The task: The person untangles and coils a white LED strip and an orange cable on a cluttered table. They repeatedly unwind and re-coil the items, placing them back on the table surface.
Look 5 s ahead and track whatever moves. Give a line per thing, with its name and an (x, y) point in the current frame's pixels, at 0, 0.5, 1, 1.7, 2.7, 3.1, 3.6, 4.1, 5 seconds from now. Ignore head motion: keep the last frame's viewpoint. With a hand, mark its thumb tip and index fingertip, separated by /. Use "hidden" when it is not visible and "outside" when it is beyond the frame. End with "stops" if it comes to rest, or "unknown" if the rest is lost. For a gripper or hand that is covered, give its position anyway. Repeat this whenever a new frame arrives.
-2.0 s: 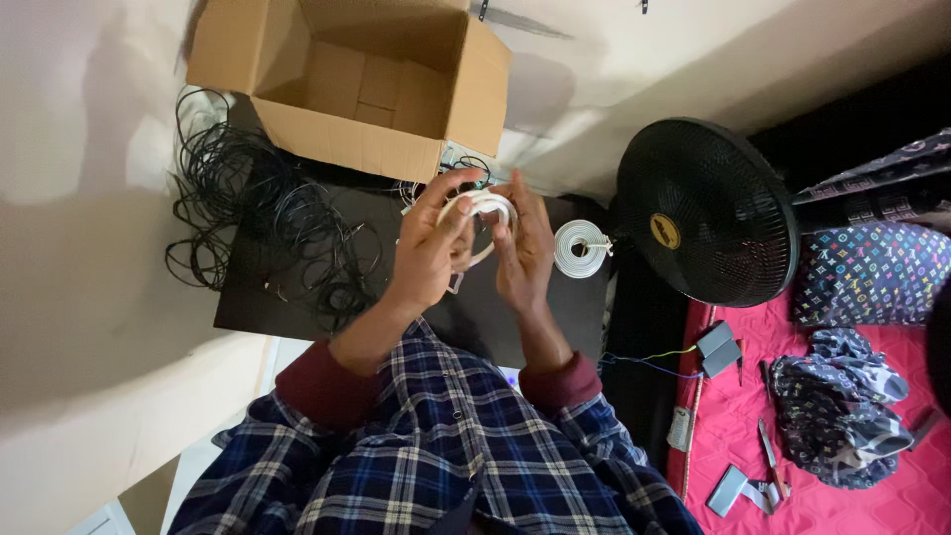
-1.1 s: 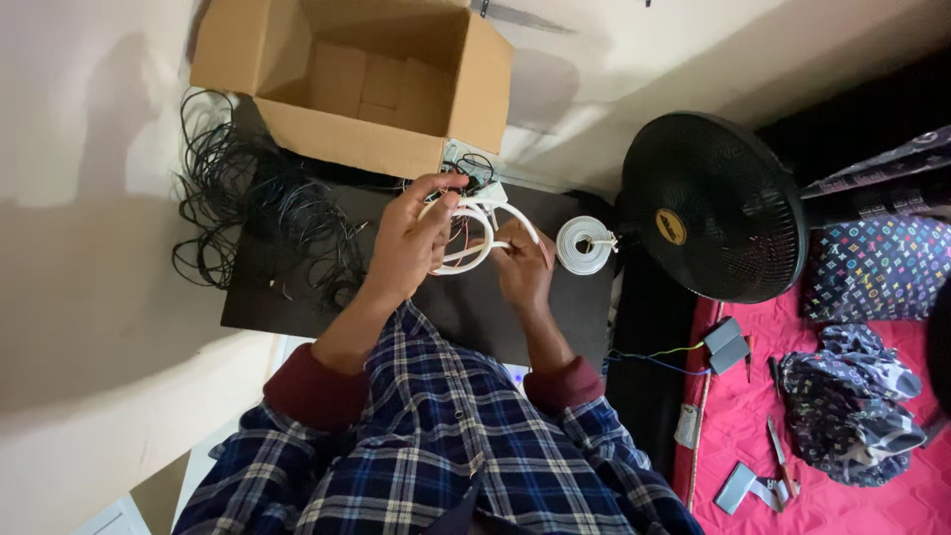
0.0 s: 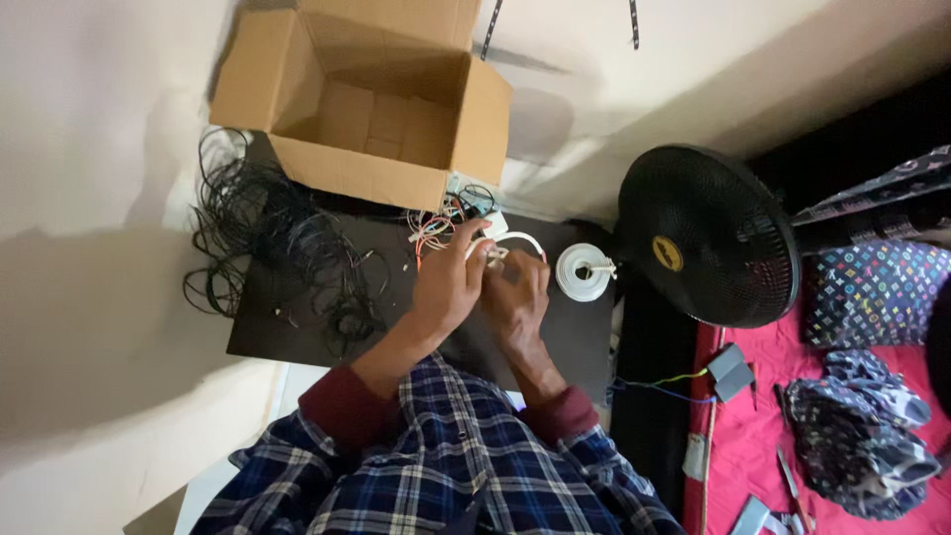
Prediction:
white cable with stripped ends: (498, 250) (490, 258) (465, 257) (391, 196) (471, 281) (463, 257) (473, 253) (480, 247) (471, 277)
left hand: (490, 247)/(486, 223) (481, 236)/(478, 224) (451, 218)/(449, 208) (351, 148)/(367, 134) (442, 234)/(466, 244) (414, 206)/(444, 208) (446, 206)/(468, 209) (459, 212)/(469, 208) (466, 250)/(475, 255)
right hand: (486, 272)/(488, 269) (474, 300)/(473, 288) (450, 335)/(456, 317) (509, 307)/(500, 293) (591, 198)/(593, 174) (504, 257)/(497, 251) (496, 270)/(500, 250) (496, 260)/(491, 253) (635, 199)/(644, 172)

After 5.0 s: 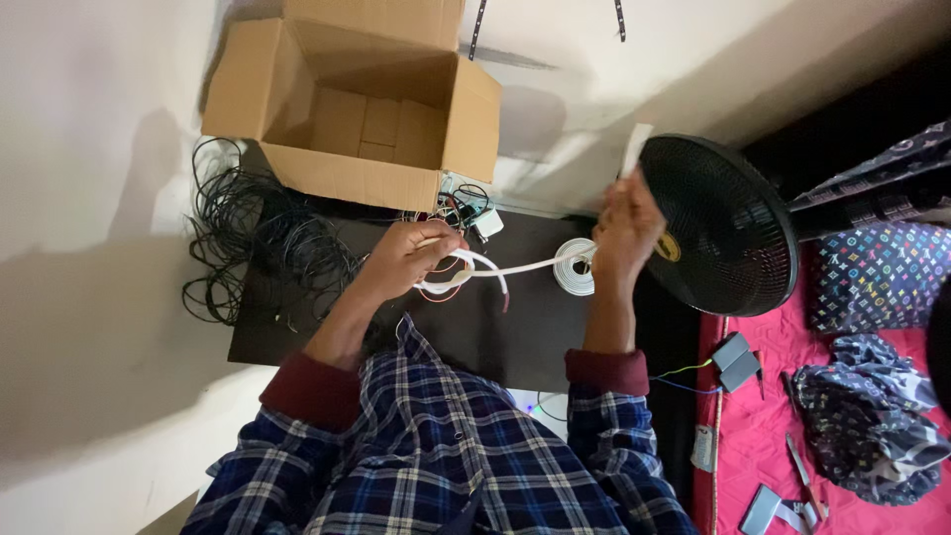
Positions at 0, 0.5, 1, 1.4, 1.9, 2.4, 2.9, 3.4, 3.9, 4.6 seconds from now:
white cable with stripped ends: (461, 270) (459, 276) (463, 264) (471, 266) (463, 264) (468, 264) (479, 281) stops
left hand: (454, 244)/(463, 249) (456, 255)/(464, 262) (440, 229)/(458, 241) (455, 220)/(473, 235) (452, 215)/(457, 221) (460, 227)/(460, 233) (481, 252)/(477, 254) (475, 248)/(471, 254) (470, 233)/(473, 245) (481, 255)/(480, 255)
right hand: (621, 185)/(630, 157) (593, 167)/(581, 172) (500, 244)/(490, 234) (485, 245)/(470, 242) (457, 255)/(455, 225) (522, 213)/(524, 200) (617, 161)/(616, 157) (699, 149)/(692, 140) (611, 158)/(642, 111) (611, 143)/(612, 111)

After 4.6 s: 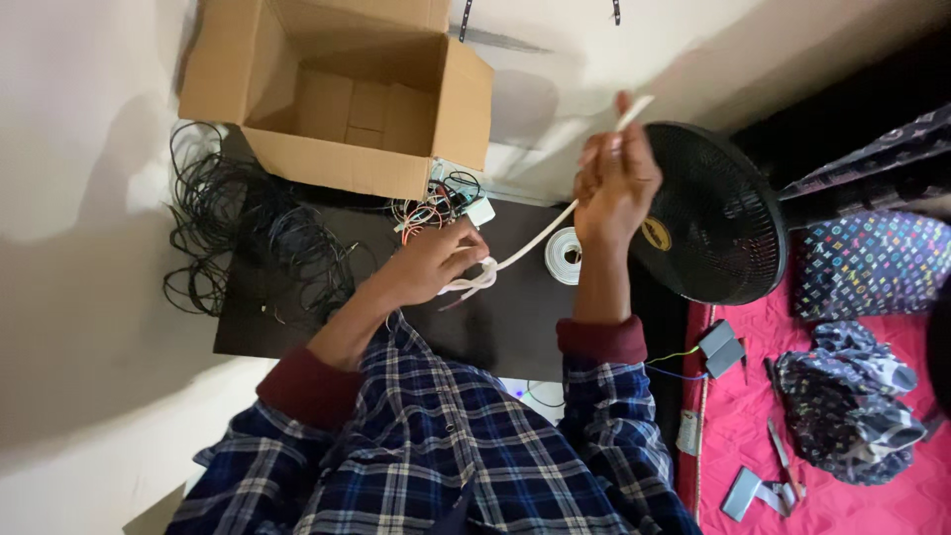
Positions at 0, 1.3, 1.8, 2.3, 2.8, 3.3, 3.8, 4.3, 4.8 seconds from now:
white cable with stripped ends: (475, 273) (468, 244) (461, 272) (481, 278) (479, 303) (479, 282) (475, 260) (468, 259) (452, 258)
left hand: (478, 248)/(477, 248) (458, 211)/(456, 197) (463, 205)/(465, 211) (496, 249)/(487, 246) (508, 278)/(493, 272) (489, 269)/(494, 253) (478, 261)/(469, 239) (470, 251)/(463, 240) (448, 205)/(428, 200)
right hand: (614, 137)/(616, 105) (468, 242)/(457, 234) (460, 237)/(466, 214) (529, 191)/(510, 198) (644, 166)/(608, 173) (550, 175)/(559, 133) (542, 169)/(539, 148) (510, 180)/(495, 162) (466, 233)/(459, 228)

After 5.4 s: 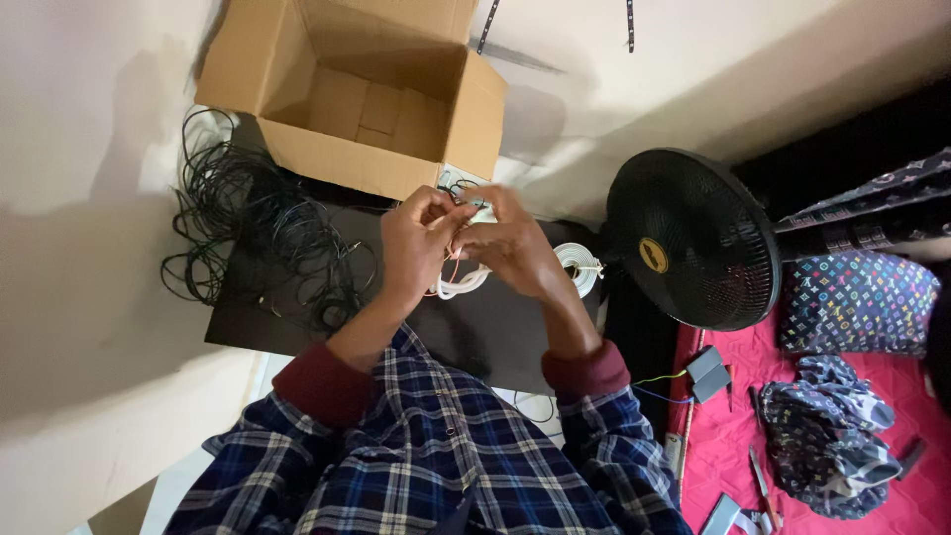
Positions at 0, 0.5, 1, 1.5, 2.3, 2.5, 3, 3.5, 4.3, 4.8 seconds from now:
white cable with stripped ends: (464, 267) (474, 266) (486, 249) (480, 240) (467, 246) (462, 245) (465, 244) stops
left hand: (470, 207)/(455, 213) (486, 236)/(476, 231) (485, 239)/(462, 200) (453, 217)/(450, 209) (476, 232)/(464, 219) (470, 226)/(459, 218) (472, 223)/(460, 215) (465, 222)/(461, 223) (440, 202)/(450, 203) (462, 220)/(454, 198)
right hand: (462, 256)/(459, 248) (510, 206)/(509, 204) (555, 185)/(559, 176) (553, 188)/(567, 176) (486, 203)/(491, 187) (496, 215)/(486, 193) (507, 222)/(496, 213) (502, 226)/(491, 215) (496, 228)/(494, 210) (491, 227)/(492, 203)

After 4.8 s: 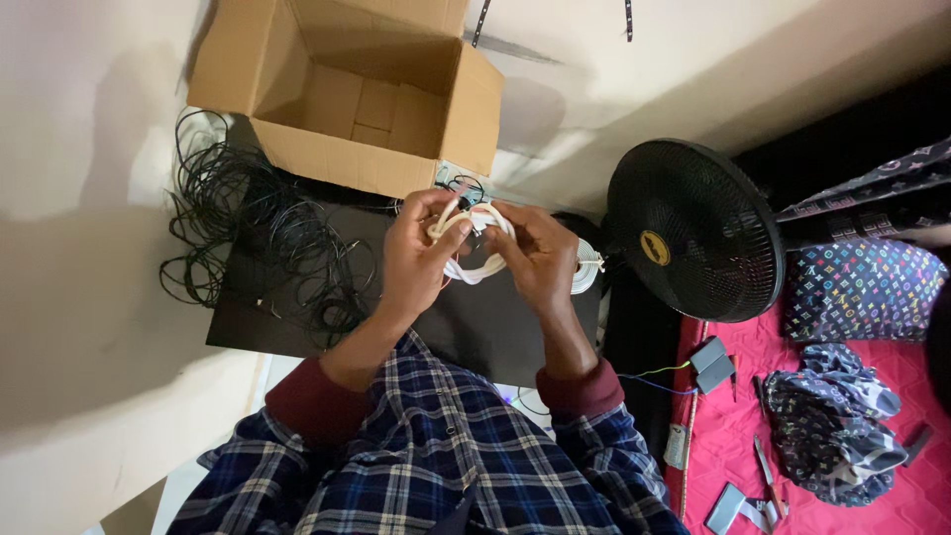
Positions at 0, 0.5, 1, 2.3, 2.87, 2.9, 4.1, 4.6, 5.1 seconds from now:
white cable with stripped ends: (474, 244) (490, 245) (484, 250) (481, 259) (480, 258) (480, 258) (480, 273) (517, 300) (568, 325)
left hand: (464, 222)/(455, 199) (460, 228)/(464, 200) (460, 225)/(460, 210) (460, 229)/(463, 221) (457, 242)/(468, 221) (457, 243)/(468, 222) (476, 224)/(482, 235) (534, 262)/(528, 250) (553, 300)/(541, 289)
right hand: (493, 228)/(494, 204) (501, 223)/(501, 198) (494, 227)/(492, 204) (488, 238)/(492, 205) (488, 236)/(487, 212) (488, 236)/(486, 212) (490, 258)/(494, 235) (543, 299)/(540, 290) (583, 322)/(579, 325)

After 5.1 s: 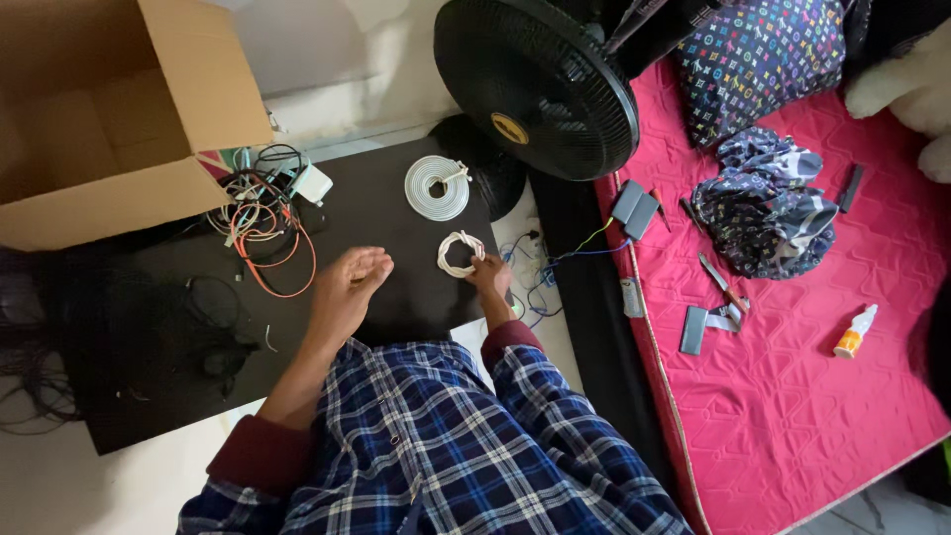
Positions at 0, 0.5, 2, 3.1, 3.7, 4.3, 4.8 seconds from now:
white cable with stripped ends: (461, 254) (452, 240) (446, 236) (449, 227) (430, 242) (380, 255) (380, 255)
flat white cable roll: (437, 187) (437, 187) (435, 161) (428, 166) stops
left hand: (390, 260)/(383, 249) (345, 260)/(344, 247) (337, 269)/(336, 264) (354, 267)/(353, 256) (334, 300)/(333, 287) (246, 337)/(255, 332) (227, 340)/(232, 329)
right hand: (469, 246)/(470, 249) (457, 241)/(469, 213) (429, 177)/(430, 169) (447, 226)/(473, 213) (437, 243)/(452, 232) (338, 263)/(367, 236) (289, 335)/(278, 300)

